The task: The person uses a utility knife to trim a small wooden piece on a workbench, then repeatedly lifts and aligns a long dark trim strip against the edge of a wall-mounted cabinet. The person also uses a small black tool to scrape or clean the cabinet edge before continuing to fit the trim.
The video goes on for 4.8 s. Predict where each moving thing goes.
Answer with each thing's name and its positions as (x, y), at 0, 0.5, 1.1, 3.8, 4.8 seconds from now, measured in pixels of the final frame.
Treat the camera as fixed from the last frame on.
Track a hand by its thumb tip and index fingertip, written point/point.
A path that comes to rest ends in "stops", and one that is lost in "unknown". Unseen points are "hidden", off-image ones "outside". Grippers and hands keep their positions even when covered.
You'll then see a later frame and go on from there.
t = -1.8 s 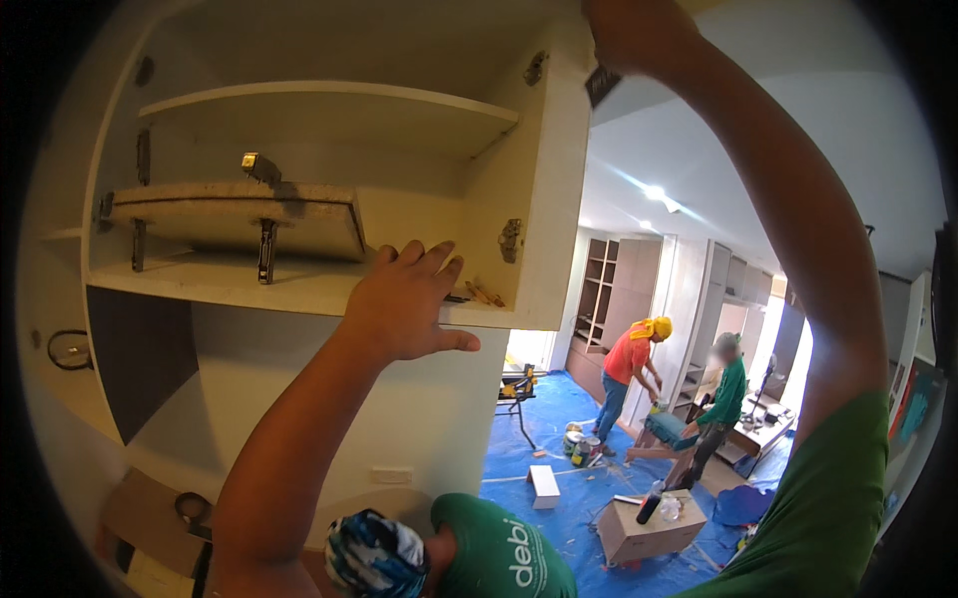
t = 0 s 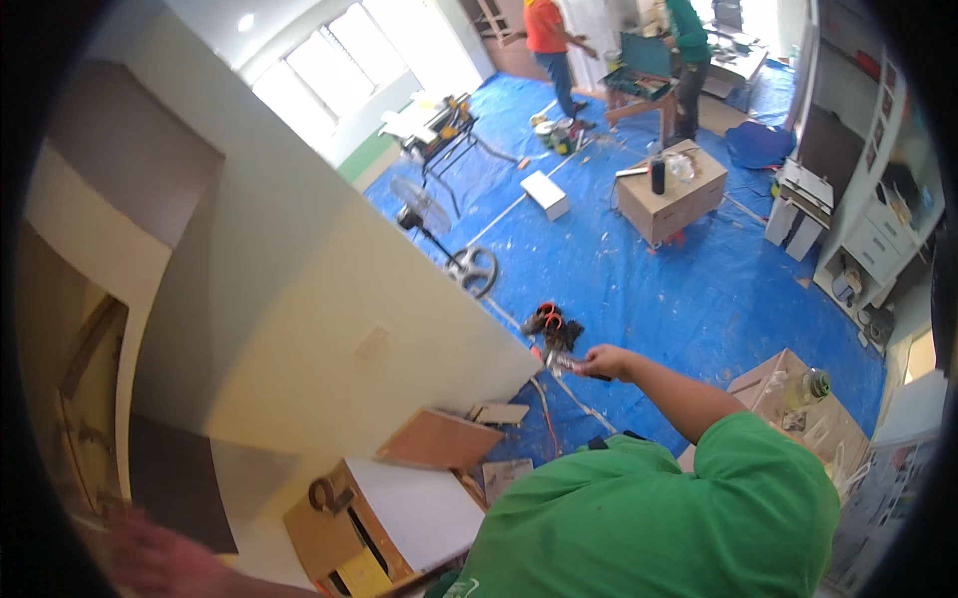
small flat black Maxsell tool: (578, 366) (482, 391) (474, 420) (690, 465) (706, 470)
right hand: (571, 369)/(584, 373) (481, 396)/(486, 400) (468, 424)/(473, 426) (684, 461)/(693, 471) (696, 470)/(702, 482)

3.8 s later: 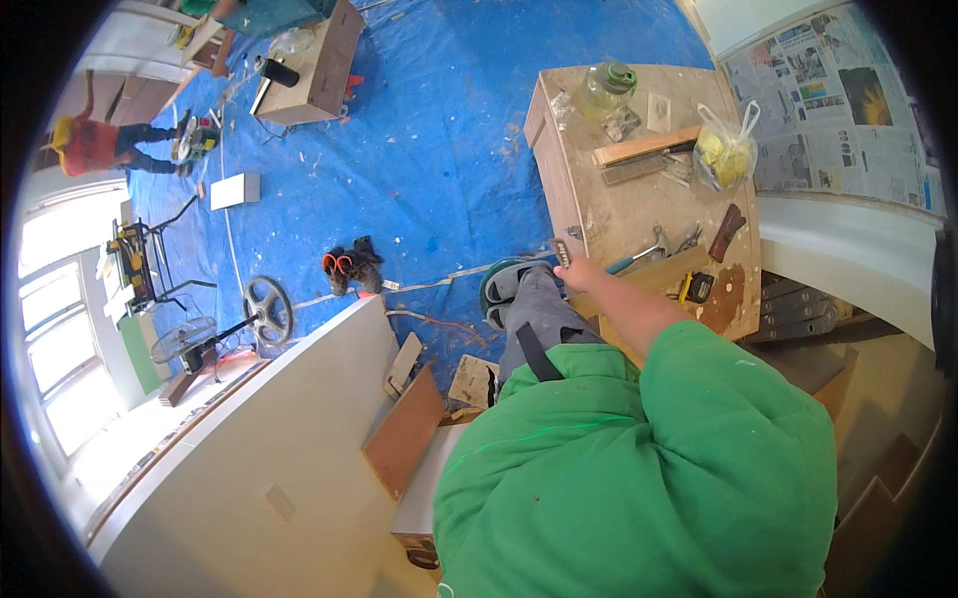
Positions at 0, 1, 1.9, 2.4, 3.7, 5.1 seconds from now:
small flat black Maxsell tool: (563, 256) (582, 246) (622, 225) (625, 227) hidden hidden
long dark wood-grain trim strip: (648, 280) (648, 280) (648, 280) (645, 289) (170, 443) hidden
left hand: outside (445, 465)/(448, 465) (458, 432)/(473, 441) (461, 426)/(474, 444) (454, 520)/(456, 496) unknown
right hand: (553, 268)/(572, 261) (573, 264)/(591, 262) (605, 228)/(619, 239) (631, 278)/(638, 290) (268, 316)/(246, 273) unknown

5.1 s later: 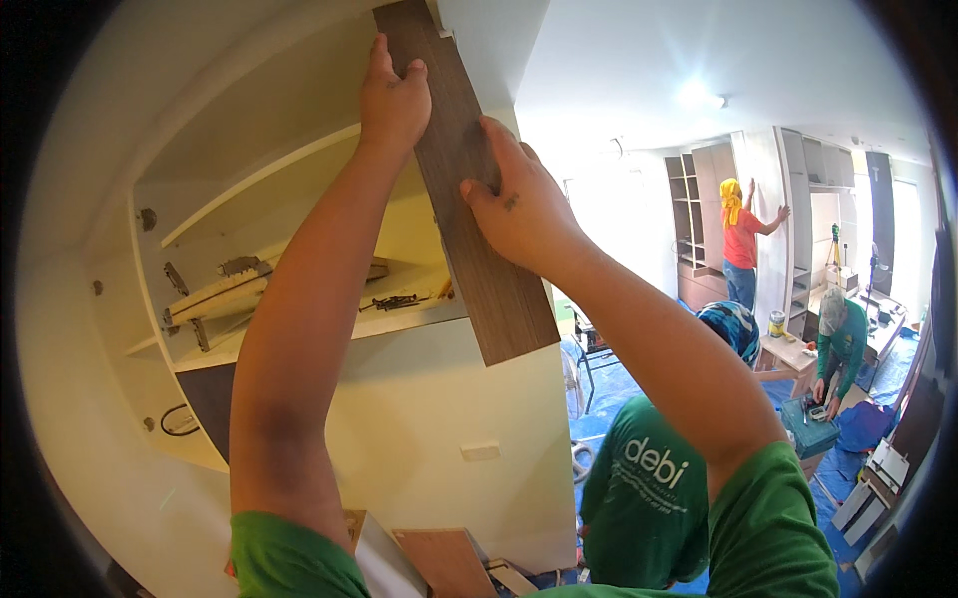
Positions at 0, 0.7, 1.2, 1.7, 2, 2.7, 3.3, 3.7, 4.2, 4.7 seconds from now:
long dark wood-grain trim strip: (463, 187) (457, 165) (462, 168) (465, 169) (465, 169) (481, 159) stops
left hand: (420, 61)/(377, 40) (437, 49)/(400, 27) (438, 53)/(399, 30) (440, 54)/(400, 30) (440, 51)/(400, 27) (446, 45)/(404, 21) (427, 39)/(393, 14) (423, 39)/(390, 13) (434, 38)/(399, 13) (442, 32)/(404, 6)
right hand: (477, 187)/(496, 123) (465, 178)/(483, 125) (452, 89)/(475, 54) (451, 78)/(471, 38) (453, 75)/(471, 37) (460, 71)/(476, 36) stops

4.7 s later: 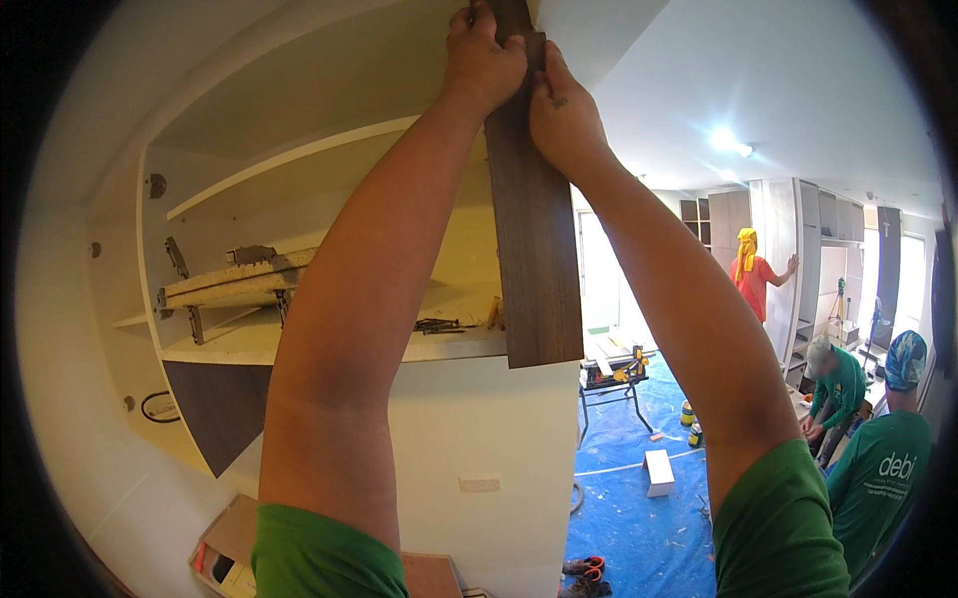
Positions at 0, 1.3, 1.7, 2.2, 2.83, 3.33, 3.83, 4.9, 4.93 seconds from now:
long dark wood-grain trim strip: (530, 182) (499, 195) (490, 189) (488, 192) (487, 193) (493, 194) (503, 192) (530, 177) (530, 176)
left hand: (517, 35)/(478, 1) (498, 11)/outside (497, 3)/outside (510, 20)/outside (515, 16)/(490, 2) (531, 30)/outside (554, 56)/outside (529, 29)/outside (525, 28)/outside
right hand: (541, 78)/(553, 45) (527, 157)/(567, 109) (531, 157)/(559, 113) (529, 157)/(557, 112) (530, 157)/(559, 110) (531, 158)/(557, 112) (531, 158)/(561, 112) (539, 157)/(573, 112) (539, 158)/(572, 112)

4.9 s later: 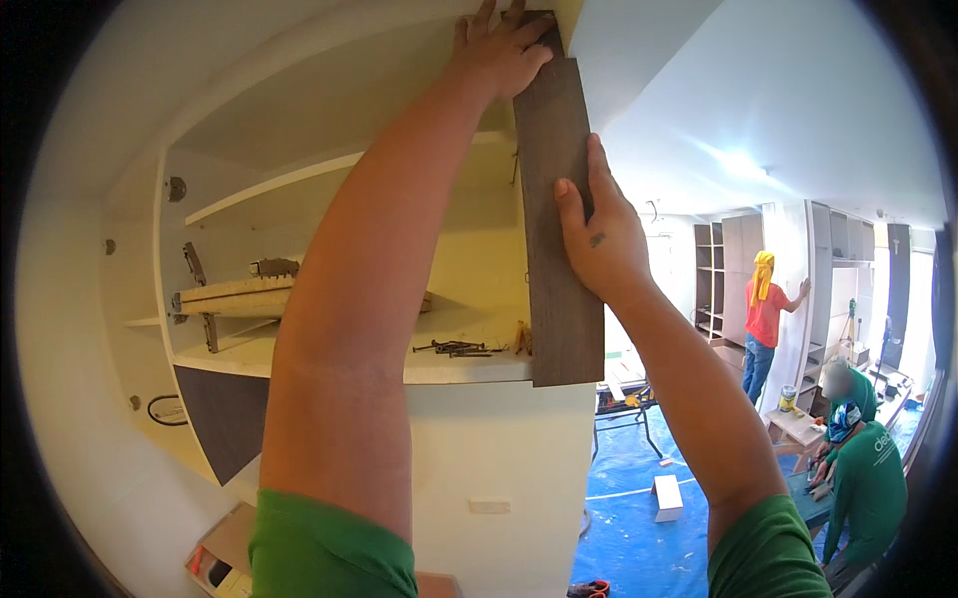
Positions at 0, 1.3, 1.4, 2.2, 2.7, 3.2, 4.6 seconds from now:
left hand: (551, 53)/(533, 15) (545, 47)/(537, 12) (542, 44)/(539, 11) (532, 41)/(530, 10) (557, 71)/(533, 6) (572, 82)/(539, 3) unknown

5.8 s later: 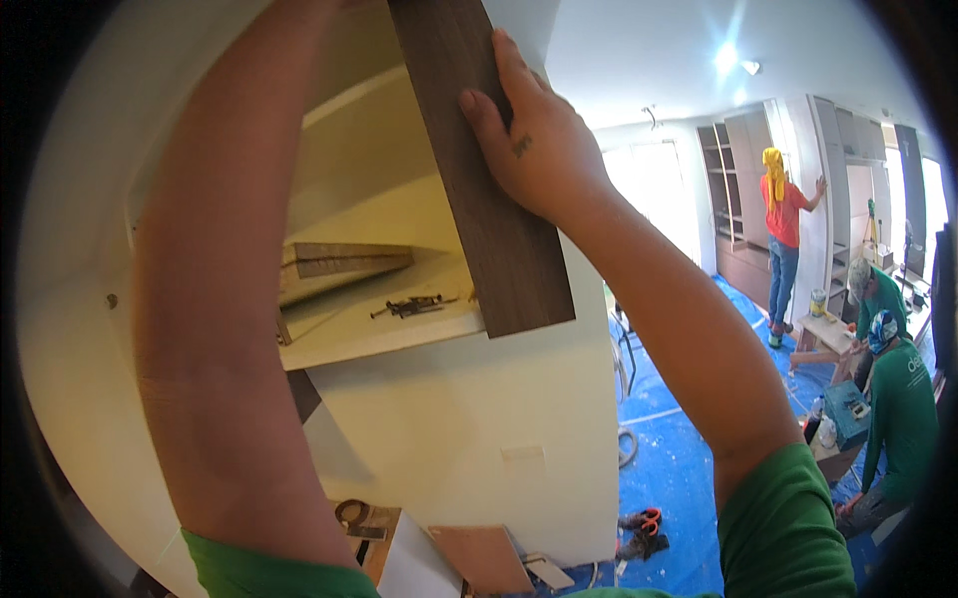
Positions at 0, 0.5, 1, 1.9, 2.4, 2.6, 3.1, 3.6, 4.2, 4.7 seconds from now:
long dark wood-grain trim strip: (467, 135) (486, 175) (471, 164) (469, 167) (485, 164) (477, 167) (547, 523) (654, 555) outside (712, 597)
right hand: (472, 96)/(509, 34) (497, 190)/(536, 116) (552, 283)/(553, 232) (555, 280)/(554, 231) (548, 290)/(575, 243) (552, 300)/(573, 251) (647, 565)/(656, 562) (651, 563)/(648, 561) outside outside

